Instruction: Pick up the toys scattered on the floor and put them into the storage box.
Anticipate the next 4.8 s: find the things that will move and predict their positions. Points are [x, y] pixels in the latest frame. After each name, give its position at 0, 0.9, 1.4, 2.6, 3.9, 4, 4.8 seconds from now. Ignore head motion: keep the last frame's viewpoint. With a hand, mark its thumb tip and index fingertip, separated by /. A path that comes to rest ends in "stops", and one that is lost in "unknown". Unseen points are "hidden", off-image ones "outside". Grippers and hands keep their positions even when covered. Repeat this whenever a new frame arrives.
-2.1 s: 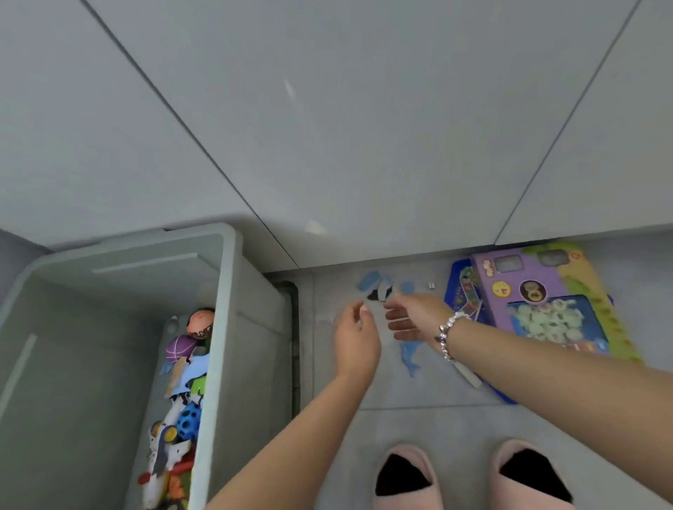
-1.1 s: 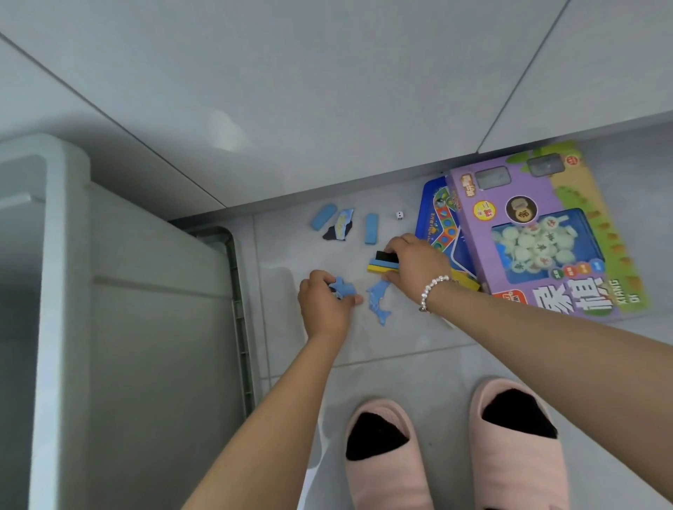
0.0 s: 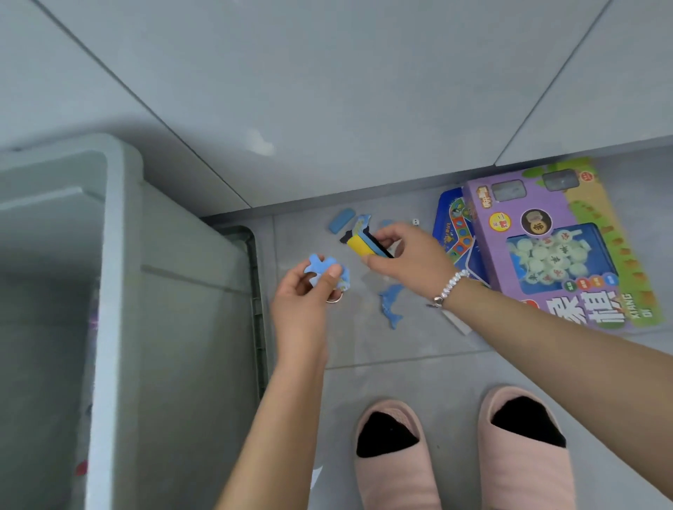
blue dolphin-shaped piece: [390, 305] [390, 305] [390, 305] [407, 296] [415, 304] [411, 300] [400, 283]
white block: [457, 322] hidden hidden [455, 318] [445, 316] [441, 311] [424, 307]
left hand: [335, 266]/[324, 257] [30, 304]/[17, 274] [265, 262]/[256, 228] [416, 299]/[404, 293] [429, 302]/[426, 298] [423, 297]/[420, 293] [405, 279]/[408, 272]
right hand: [362, 254]/[369, 235] [99, 292]/[77, 269] [291, 249]/[279, 245] [463, 315]/[466, 308] [457, 313]/[457, 300] [459, 301]/[465, 277] [453, 287]/[465, 261]

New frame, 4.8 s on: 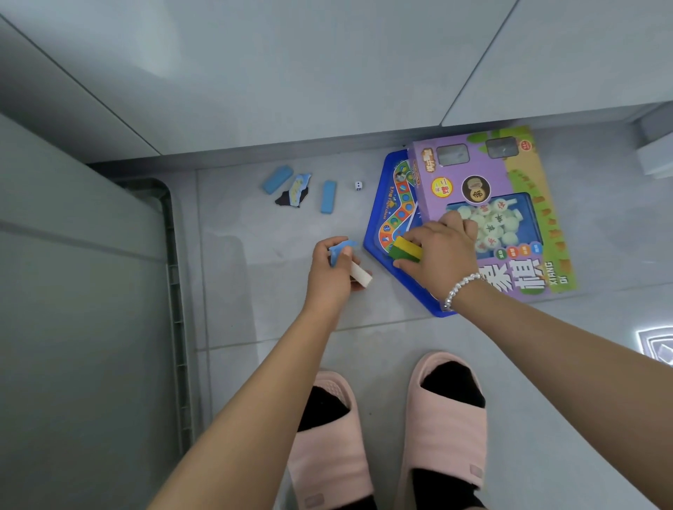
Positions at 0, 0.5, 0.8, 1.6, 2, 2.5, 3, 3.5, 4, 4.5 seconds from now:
blue dolphin-shaped piece: [340, 250] [322, 216] [320, 191] [273, 187] [272, 184] [274, 187] [289, 205] [289, 203] [277, 206] outside
green and yellow blocks: [405, 249] [380, 209] [377, 205] [367, 211] [364, 211] [362, 214] [369, 198] [366, 181] [364, 170] [142, 180]
black and blue puzzle piece: [296, 190] [296, 190] [296, 190] [290, 183] [293, 186] [292, 190] [313, 202] [313, 199] [302, 199] [0, 196]
blue block: [278, 180] [278, 180] [278, 180] [278, 180] [283, 184] [291, 189] [299, 195] [297, 191] [285, 193] hidden
small white die: [359, 185] [359, 185] [359, 185] [359, 185] [359, 185] [359, 185] [359, 185] [324, 183] [262, 179] [117, 169]
left hand: [344, 246]/[347, 238] [346, 203]/[341, 217] [344, 184]/[320, 181] [302, 191]/[266, 182] [297, 194]/[270, 182] [297, 205]/[278, 195] [321, 210]/[303, 209] [320, 206]/[304, 205] [310, 205]/[295, 208] outside
right hand: [392, 255]/[406, 228] [370, 206]/[377, 200] [367, 202]/[378, 194] [357, 208]/[367, 197] [354, 209]/[364, 197] [353, 210]/[363, 200] [357, 196]/[357, 184] [346, 184]/[352, 178] [344, 175]/[356, 181] [116, 146]/[125, 165]

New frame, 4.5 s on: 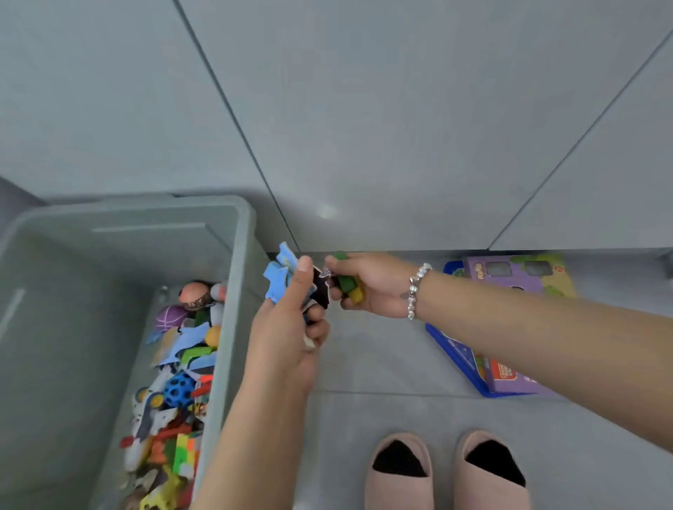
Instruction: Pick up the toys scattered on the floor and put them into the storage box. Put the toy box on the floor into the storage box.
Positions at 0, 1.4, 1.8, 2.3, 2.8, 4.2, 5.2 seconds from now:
purple chess toy box: [519, 294] [519, 294] [527, 321] [495, 328] [470, 343] [41, 423] [118, 472]
blue hexagonal game board: [463, 349] [463, 349] [463, 349] [434, 301] [405, 318] outside [195, 401]
left hand: [313, 261]/[310, 278] [474, 296]/[477, 303] [493, 327]/[487, 326] [463, 316]/[411, 290] [433, 329]/[394, 312] outside outside
right hand: [323, 261]/[330, 271] [503, 309]/[498, 303] [528, 339]/[582, 327] [510, 344]/[552, 341] [502, 358]/[534, 353] outside/[106, 371] [165, 460]/[237, 354]

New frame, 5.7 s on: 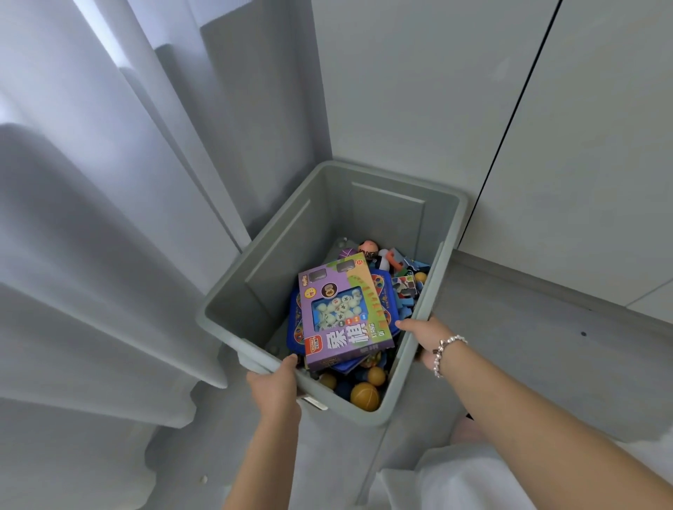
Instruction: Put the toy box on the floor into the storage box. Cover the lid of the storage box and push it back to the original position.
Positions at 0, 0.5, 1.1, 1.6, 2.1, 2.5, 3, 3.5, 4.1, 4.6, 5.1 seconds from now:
gray-green storage box: [339, 292] [332, 292] [391, 295] [496, 363] [572, 361] [588, 361] [612, 353] stops
gray-green ribbed lid: [344, 315] [344, 315] [344, 315] [344, 315] [344, 315] [344, 315] [344, 315] [349, 316] [344, 304] [330, 260] [406, 274]
left hand: [293, 354]/[259, 366] [288, 363]/[256, 358] [318, 374]/[289, 347] [418, 375]/[402, 345] [485, 322]/[475, 299] [495, 291]/[473, 286] [373, 380]/[374, 395] [357, 414]/[359, 428] [351, 375]/[353, 376] [372, 286]/[373, 292] [428, 246]/[436, 229]
right hand: [391, 323]/[401, 320] [396, 347]/[400, 331] [460, 392]/[467, 392] [557, 493]/[561, 488] [592, 435]/[582, 435] [569, 405]/[534, 418] [433, 366]/[450, 344] [424, 367]/[451, 341] [419, 368]/[450, 340] [384, 321]/[371, 325] [485, 240]/[476, 269]

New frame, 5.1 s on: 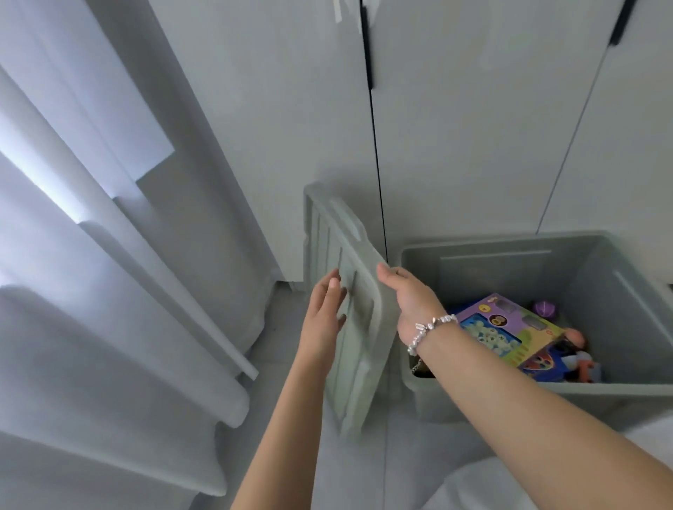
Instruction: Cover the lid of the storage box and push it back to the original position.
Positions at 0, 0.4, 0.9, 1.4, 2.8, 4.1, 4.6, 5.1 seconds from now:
gray-green ribbed lid: [347, 310] [421, 272] [464, 308] [446, 318] [503, 322] [496, 330] stops
left hand: [337, 279]/[343, 267] [475, 288]/[465, 266] [582, 321]/[557, 289] [426, 338]/[403, 321] [437, 338]/[393, 320] [398, 292]/[402, 317] [396, 292]/[373, 314] [391, 293]/[382, 306]
right hand: [369, 264]/[372, 283] [573, 242]/[540, 241] [641, 274]/[629, 303] [629, 341]/[637, 342] outside [657, 300]/[637, 319] [642, 311]/outside [644, 309]/[658, 323]

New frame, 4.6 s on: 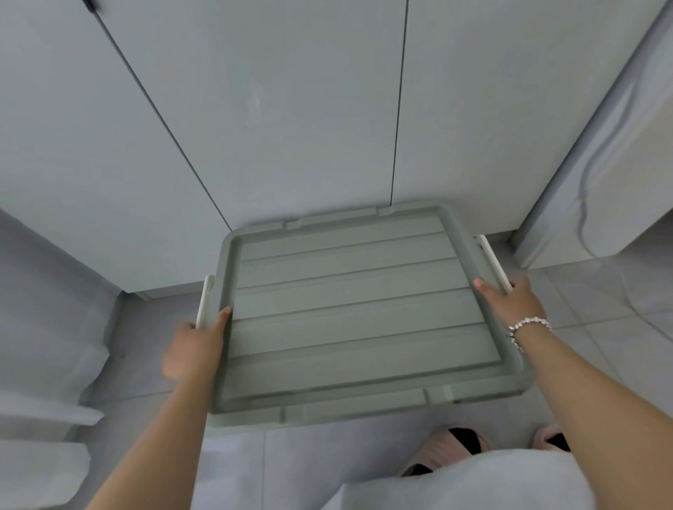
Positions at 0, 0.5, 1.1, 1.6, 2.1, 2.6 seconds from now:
gray-green storage box: [368, 419] [368, 419] [359, 416] [306, 458] [123, 505] outside
gray-green ribbed lid: [360, 313] [357, 311] [354, 311] [313, 335] [150, 364] [103, 375]
left hand: [226, 305]/[204, 338] [223, 307]/[217, 323] [222, 307]/[221, 314] [180, 352]/[176, 358] [50, 452]/outside [32, 449]/outside
right hand: [475, 280]/[504, 287] [477, 278]/[490, 287] [480, 281]/[497, 280] [436, 328]/[473, 305] [269, 380]/[310, 323] [218, 381]/[256, 328]

